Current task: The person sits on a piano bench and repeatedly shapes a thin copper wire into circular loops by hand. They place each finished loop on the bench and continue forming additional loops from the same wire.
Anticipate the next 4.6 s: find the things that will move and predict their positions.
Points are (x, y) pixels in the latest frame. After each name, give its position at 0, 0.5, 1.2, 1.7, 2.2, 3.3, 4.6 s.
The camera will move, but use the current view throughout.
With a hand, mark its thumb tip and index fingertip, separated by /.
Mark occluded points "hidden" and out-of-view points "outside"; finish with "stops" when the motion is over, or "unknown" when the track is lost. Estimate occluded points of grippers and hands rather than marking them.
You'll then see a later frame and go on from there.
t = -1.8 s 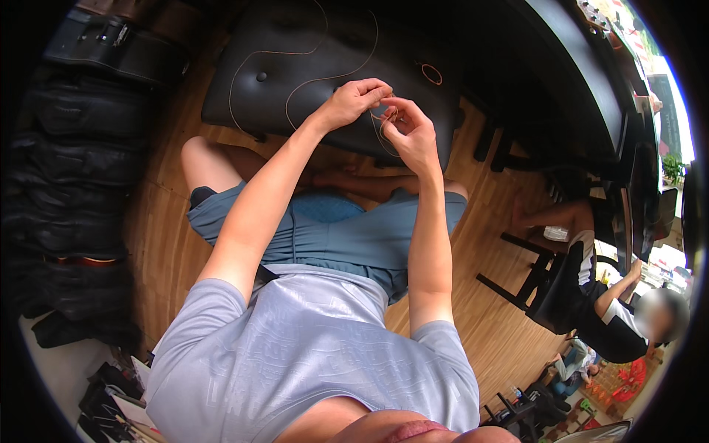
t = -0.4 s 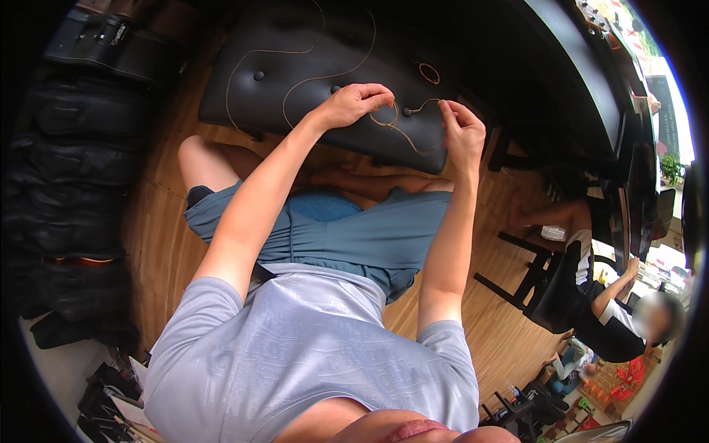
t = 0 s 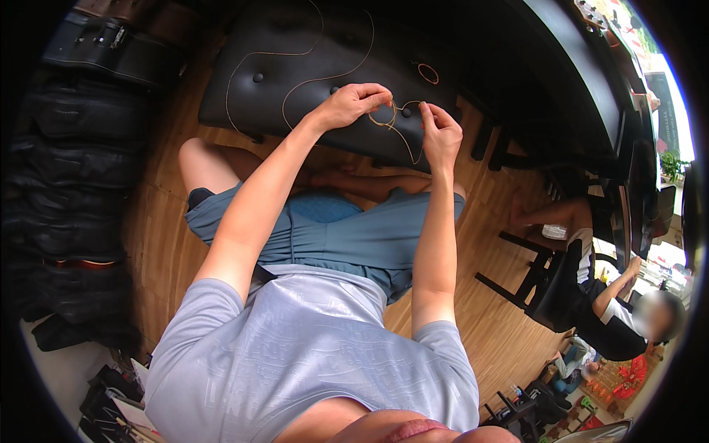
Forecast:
golden wire string: (391, 121) (388, 121) (394, 118) (394, 111) (378, 116) (388, 88) (379, 113)
left hand: (388, 96)/(392, 103) (389, 97)/(391, 103) (391, 101)/(391, 110) (391, 102)/(393, 108) (389, 102)/(391, 103) (350, 103)/(352, 99) (379, 132)/(376, 118)
right hand: (423, 105)/(422, 107) (396, 112)/(395, 101) (457, 69)/(449, 65) (443, 56)/(439, 47) (391, 112)/(390, 106) (402, 117)/(396, 111) (396, 118)/(391, 113)

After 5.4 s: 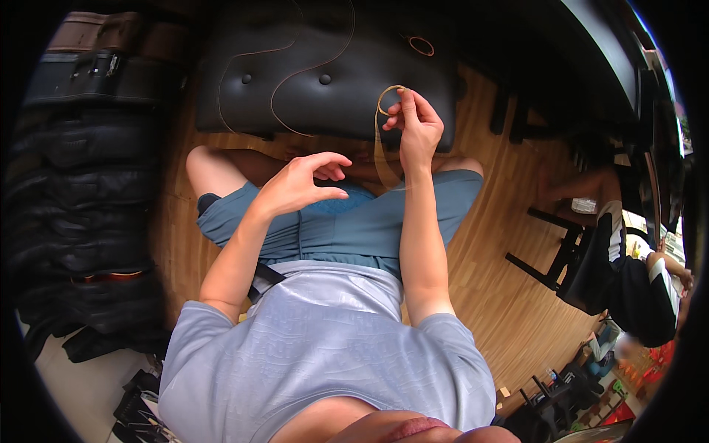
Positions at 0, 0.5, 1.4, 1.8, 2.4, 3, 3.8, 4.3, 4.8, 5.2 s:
golden wire string: (383, 102) (363, 112) (346, 85) (371, 110) (359, 121) (369, 131) (358, 126) (363, 116) (359, 129) (356, 130)
left hand: (342, 191)/(348, 164) (354, 107)/(359, 101) (323, 80)/(336, 78) (348, 100)/(363, 98) (350, 107)/(357, 107) (358, 118)/(366, 124) (352, 108)/(356, 116) (346, 105)/(354, 111) (348, 112)/(356, 114) (349, 115)/(355, 119)
right hand: (408, 92)/(397, 89) (383, 104)/(376, 95) (422, 111)/(408, 111) (399, 108)/(386, 109) (367, 136)/(370, 110) (369, 132)/(367, 112) (380, 115)/(379, 104) (416, 106)/(405, 101) (374, 121)/(371, 113) (358, 138)/(365, 104)

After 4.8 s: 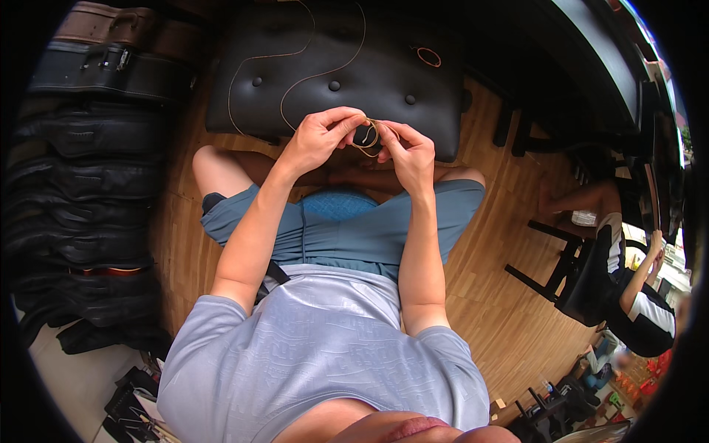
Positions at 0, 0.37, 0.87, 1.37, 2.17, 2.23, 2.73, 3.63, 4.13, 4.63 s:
left hand: (357, 119)/(365, 122) (358, 122)/(364, 127) (364, 129)/(369, 139) (363, 129)/(362, 133) (368, 120)/(368, 130) (367, 120)/(368, 125) (356, 128)/(360, 114) (367, 142)/(367, 123) (361, 164)/(368, 136) (363, 135)/(363, 121)
right hand: (382, 129)/(379, 121) (366, 145)/(374, 112) (372, 131)/(373, 128) (409, 117)/(402, 116) (375, 134)/(374, 122) (379, 132)/(375, 124) (389, 128)/(383, 125) (390, 127)/(388, 122) (393, 127)/(394, 121) (388, 127)/(386, 121)

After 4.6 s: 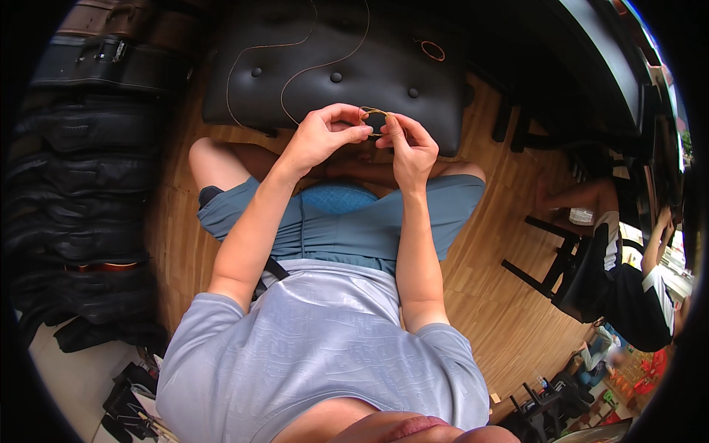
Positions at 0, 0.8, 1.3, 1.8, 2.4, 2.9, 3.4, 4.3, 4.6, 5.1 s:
golden wire string: (376, 122) (382, 123) (374, 122) (367, 117) (377, 121) (377, 118) (395, 49) stops
thin copper wire string: (329, 63) (329, 63) (329, 63) (329, 63) (329, 63) (329, 63) (329, 63) (333, 58) (294, 68) (316, 132)
left hand: (365, 128)/(364, 114) (358, 139)/(360, 127) (355, 125)/(362, 113) (351, 117)/(359, 103) (361, 128)/(365, 117) (362, 111)/(366, 102) (387, 44)/(378, 36) (317, 101)/(319, 105) (303, 92)/(311, 97) (302, 81)/(308, 85)
right hand: (390, 120)/(388, 114) (399, 119)/(397, 115) (394, 118)/(386, 117) (393, 130)/(369, 123) (388, 120)/(391, 108) (400, 114)/(394, 107) (412, 112)/(405, 104) (337, 117)/(332, 114) (331, 148)/(325, 148) (378, 188)/(367, 195)

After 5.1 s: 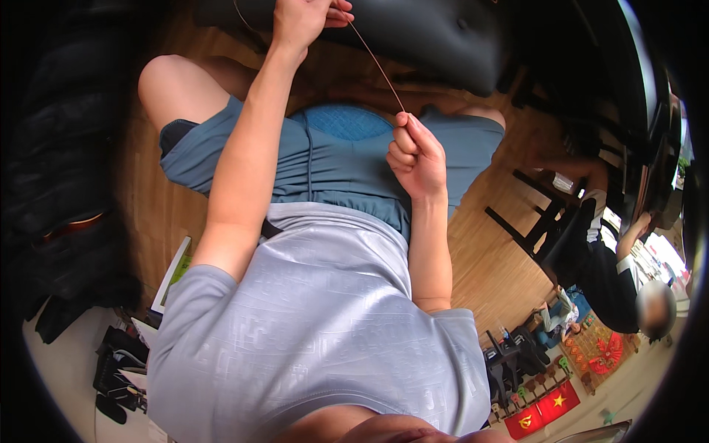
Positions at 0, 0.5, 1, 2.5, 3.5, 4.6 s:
thin copper wire string: (360, 37) outside outside hidden (491, 25) (533, 62)
left hand: outside outside (336, 7)/(349, 16) (477, 79)/(454, 23) (376, 9)/(370, 13) (435, 68)/(435, 59)
right hand: (412, 117)/(400, 124) (354, 116)/(348, 107) outside (405, 77)/(411, 75) (509, 73)/(497, 106) (519, 66)/(502, 64)

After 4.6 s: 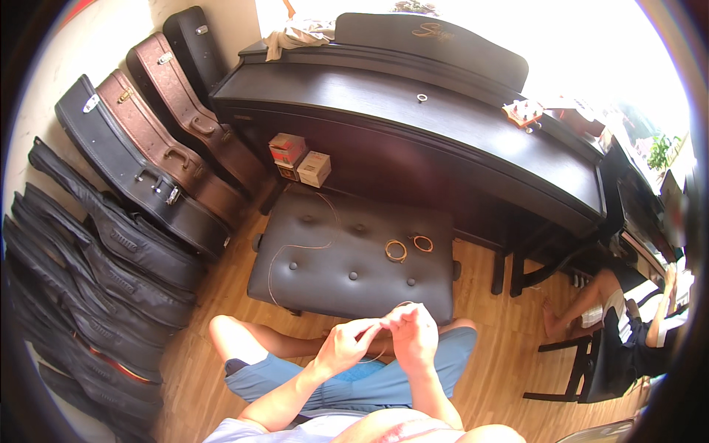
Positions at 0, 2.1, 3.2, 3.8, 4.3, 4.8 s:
thin copper wire string: (390, 317) (388, 331) (366, 339) (368, 342) (365, 326) (366, 332)
left hand: (377, 328)/(380, 321) (383, 361)/(382, 362) (362, 325)/(364, 332) (364, 338)/(367, 345) (362, 319)/(366, 325) (362, 318)/(364, 324)
right hand: (413, 310)/(401, 315) (380, 345)/(380, 343) (385, 329)/(370, 336) (394, 347)/(374, 355) (367, 332)/(364, 329) (371, 326)/(372, 322)

